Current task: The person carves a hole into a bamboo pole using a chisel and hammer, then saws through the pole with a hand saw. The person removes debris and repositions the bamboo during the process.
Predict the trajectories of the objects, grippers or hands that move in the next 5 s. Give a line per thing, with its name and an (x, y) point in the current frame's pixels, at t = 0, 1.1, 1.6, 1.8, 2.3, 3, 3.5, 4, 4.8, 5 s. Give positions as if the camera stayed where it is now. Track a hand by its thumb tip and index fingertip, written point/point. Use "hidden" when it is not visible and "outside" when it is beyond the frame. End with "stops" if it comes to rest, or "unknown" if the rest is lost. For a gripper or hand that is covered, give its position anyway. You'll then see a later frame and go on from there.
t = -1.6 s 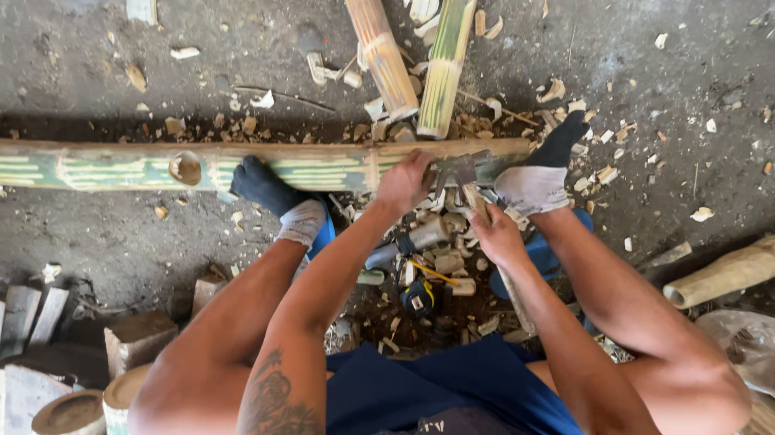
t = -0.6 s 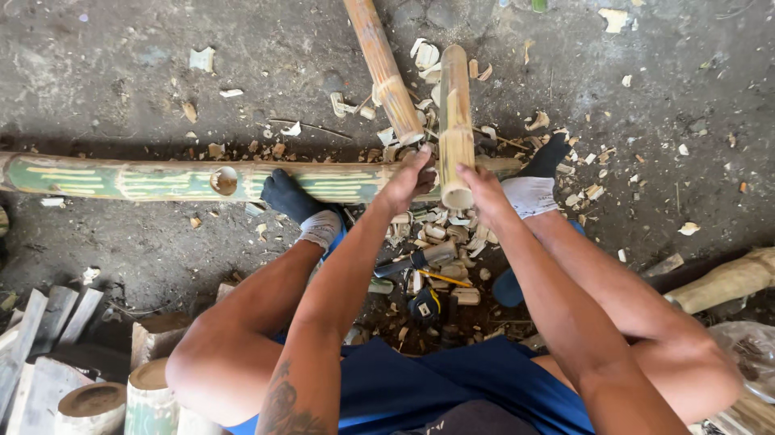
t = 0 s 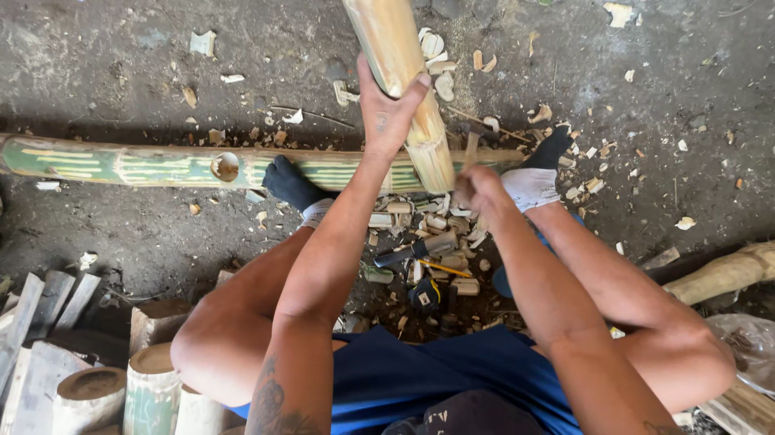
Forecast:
long green bamboo pole with holes: (247, 168) (247, 168) (247, 168) (247, 168) (247, 168) (247, 168) (253, 161) (252, 172) (446, 154) (431, 145)
wooden-handled hammer: (467, 175) (545, 198) (538, 181) (566, 241) (486, 261) (474, 249) stops
short green bamboo tube: (406, 85) (446, 136) (451, 134) (422, 134) (517, 145) (473, 135) (489, 52) stops
left hand: (424, 85)/(388, 55) (479, 155)/(446, 84) (483, 154)/(442, 86) (473, 134)/(429, 74) (548, 170)/(535, 80) (428, 198)/(461, 169) (379, 168)/(379, 153) (331, 187)/(316, 180) (292, 155)/(307, 147) (288, 153)/(295, 142)
right hand: (470, 165)/(463, 178) (557, 176)/(569, 153) (541, 182)/(546, 166) (541, 202)/(545, 191) (469, 219)/(469, 220) (469, 171)/(463, 167) (425, 154)/(424, 167) (388, 161)/(384, 176) (521, 160)/(503, 163) (489, 160)/(474, 146)

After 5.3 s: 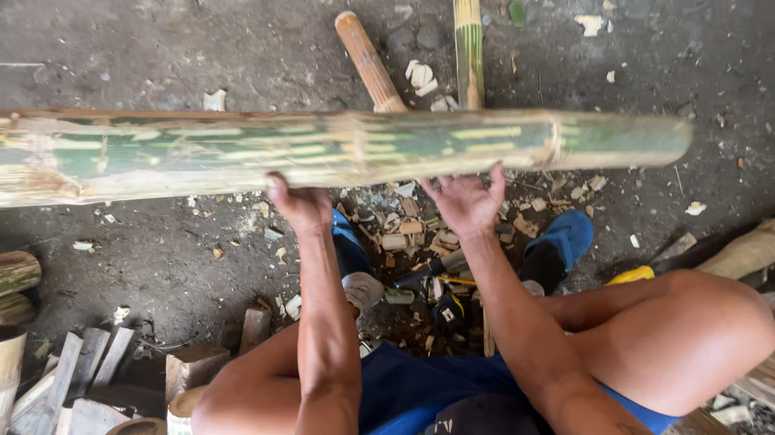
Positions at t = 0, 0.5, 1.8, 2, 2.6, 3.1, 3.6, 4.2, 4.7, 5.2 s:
long green bamboo pole with holes: (285, 151) (272, 147) (507, 158) (507, 146) (519, 142) (514, 115) (538, 118) (546, 113) (544, 128) (521, 136)
short orange-tan bamboo tube: (372, 70) (372, 70) (372, 70) (372, 70) (387, 54) (400, 79) (416, 81) (424, 113) stops
yellow-handled hand saw: (648, 273) (648, 273) (648, 273) (648, 273) (648, 273) (648, 273) (648, 273) (648, 273) (643, 249) (490, 167)
left hand: (285, 177)/(278, 147) (346, 188)/(317, 150) (388, 229)/(385, 177) (391, 218)/(390, 167) (399, 208)/(401, 160) (400, 190)/(398, 142) (397, 175)/(398, 126) (419, 186)/(413, 145) (425, 194)/(413, 152) (433, 199)/(417, 159)
right hand: (498, 169)/(466, 142) (523, 169)/(484, 137) (525, 160)/(517, 167) (522, 156)/(532, 155) (412, 138)/(432, 115) (493, 122)/(494, 127) (433, 170)/(469, 161) (536, 198)/(566, 192) (606, 244)/(638, 253) (512, 226)/(519, 219)

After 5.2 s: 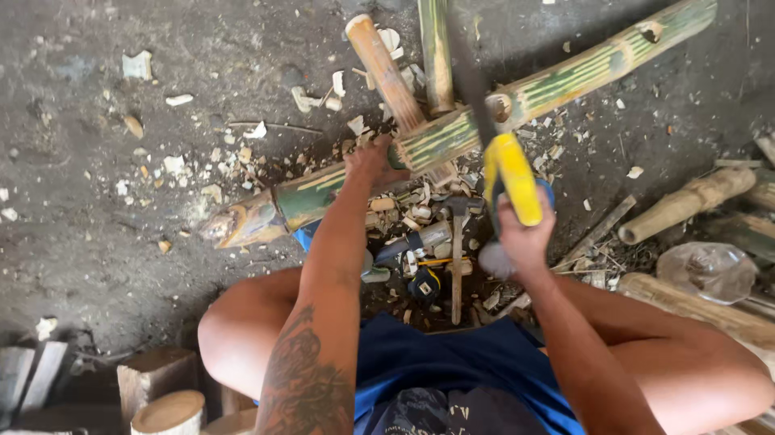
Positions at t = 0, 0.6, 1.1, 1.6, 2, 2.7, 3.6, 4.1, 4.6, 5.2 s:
long green bamboo pole with holes: (515, 103) (515, 99) (512, 99) (506, 91) (508, 102) (511, 78) (510, 70) (506, 85) (508, 102) (514, 92)
yellow-handled hand saw: (490, 135) (433, 151) (457, 172) (442, 150) (411, 91) (434, 120) (440, 127) (454, 171) (459, 173) (416, 83)
left hand: (413, 179)/(391, 138) (409, 154)/(382, 140) (406, 150)/(380, 147) (405, 146)/(379, 148) (408, 175)/(386, 124) (410, 174)/(388, 122) (405, 169)/(386, 120) (405, 169)/(383, 126) (411, 178)/(391, 132) (416, 186)/(390, 137)
right hand: (505, 200)/(512, 192) (449, 220)/(455, 217) (462, 250)/(464, 244) (457, 222)/(456, 215) (427, 160)/(427, 161) (456, 200)/(457, 204) (462, 213)/(461, 205) (471, 229)/(470, 221) (468, 228)/(468, 217) (435, 184)/(437, 178)

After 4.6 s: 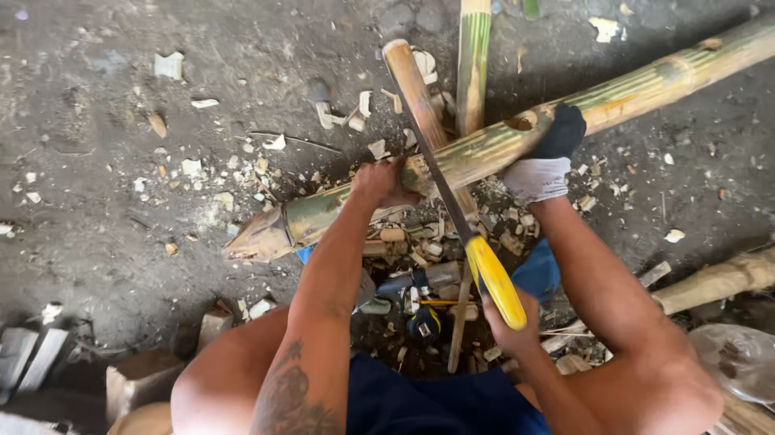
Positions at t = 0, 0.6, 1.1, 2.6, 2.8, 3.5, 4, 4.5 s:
long green bamboo pole with holes: (539, 127) (547, 117) (546, 118) (538, 101) (532, 99) (539, 98) (532, 109) (532, 104)
yellow-handled hand saw: (464, 230) (421, 118) (428, 120) (426, 137) (471, 224) (423, 130) (417, 142) (420, 142)
left hand: (422, 197)/(407, 143) (425, 206)/(405, 148) (424, 195)/(404, 144) (417, 196)/(396, 136) (416, 193)/(396, 135) stops
right hand: (475, 263)/(476, 250) (445, 208)/(449, 202) (440, 193)/(444, 197) (455, 217)/(458, 216) (488, 270)/(487, 252) (444, 211)/(449, 205) (446, 176)/(451, 164) (460, 170)/(463, 164)

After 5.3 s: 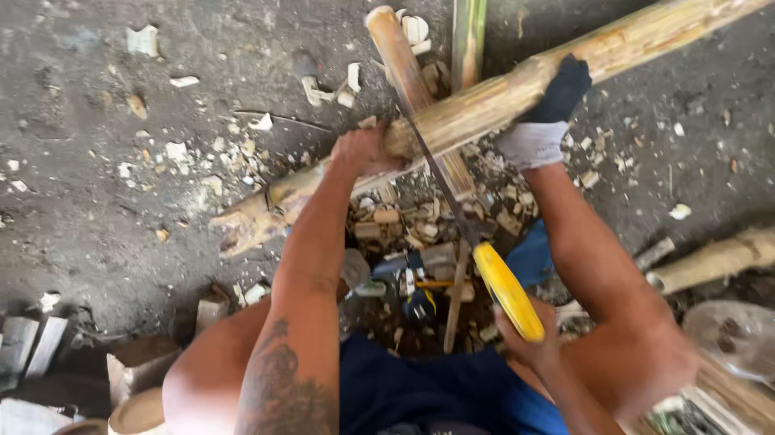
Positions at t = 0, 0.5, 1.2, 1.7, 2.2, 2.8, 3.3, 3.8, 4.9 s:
long green bamboo pole with holes: (533, 83) (523, 87) (530, 89) (531, 83) (529, 70) (542, 83) (539, 66) (537, 64) (531, 61)
yellow-handled hand saw: (471, 236) (476, 247) (410, 121) (405, 115) (407, 111) (468, 226) (419, 143) (441, 160) (408, 97)
left hand: (406, 172)/(385, 123) (408, 175)/(384, 126) (404, 172)/(384, 119) (402, 167)/(382, 120) (404, 166)/(382, 108) (396, 166)/(379, 105) (393, 163)/(376, 99) (395, 160)/(377, 97) (398, 153)/(377, 91)
right hand: (543, 78)/(563, 56) (568, 72)/(552, 59) (431, 191)/(435, 189) (429, 169)/(438, 165) (427, 166)/(430, 166) (496, 294)/(499, 300) (437, 217)/(443, 214) (477, 111)/(490, 98) (431, 200)/(441, 184)

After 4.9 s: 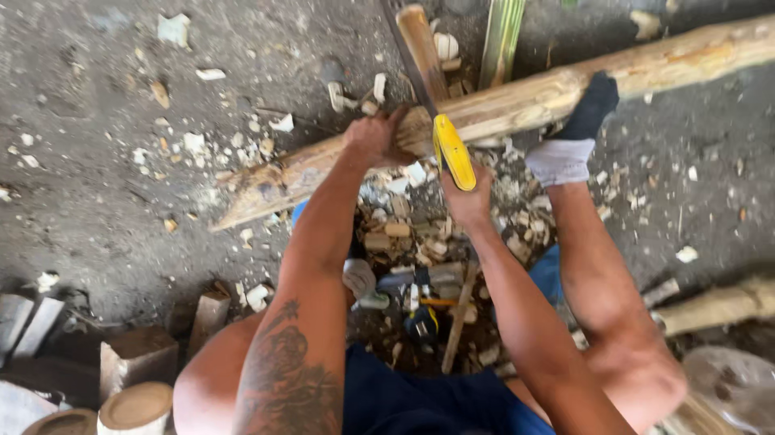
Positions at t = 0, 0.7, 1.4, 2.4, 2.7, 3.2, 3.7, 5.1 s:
long green bamboo pole with holes: (557, 94) (557, 80) (559, 93) (563, 116) (572, 102) (562, 103) (563, 112) (573, 103)
yellow-handled hand saw: (435, 115) (472, 212) (448, 156) (445, 159) (474, 204) (443, 164) (446, 169) (444, 155)
left hand: (418, 166)/(405, 106) (414, 164)/(398, 115) (416, 165)/(403, 115) (434, 205)/(424, 149) (431, 183)/(411, 126) (421, 177)/(404, 122) (421, 180)/(405, 125) (418, 180)/(403, 133)
right hand: (446, 215)/(456, 202) (499, 157)/(525, 137) (489, 146)/(516, 125) (460, 218)/(459, 220) (498, 281)/(502, 291) (475, 184)/(481, 182) (476, 180)/(479, 179) (470, 201)/(471, 198)

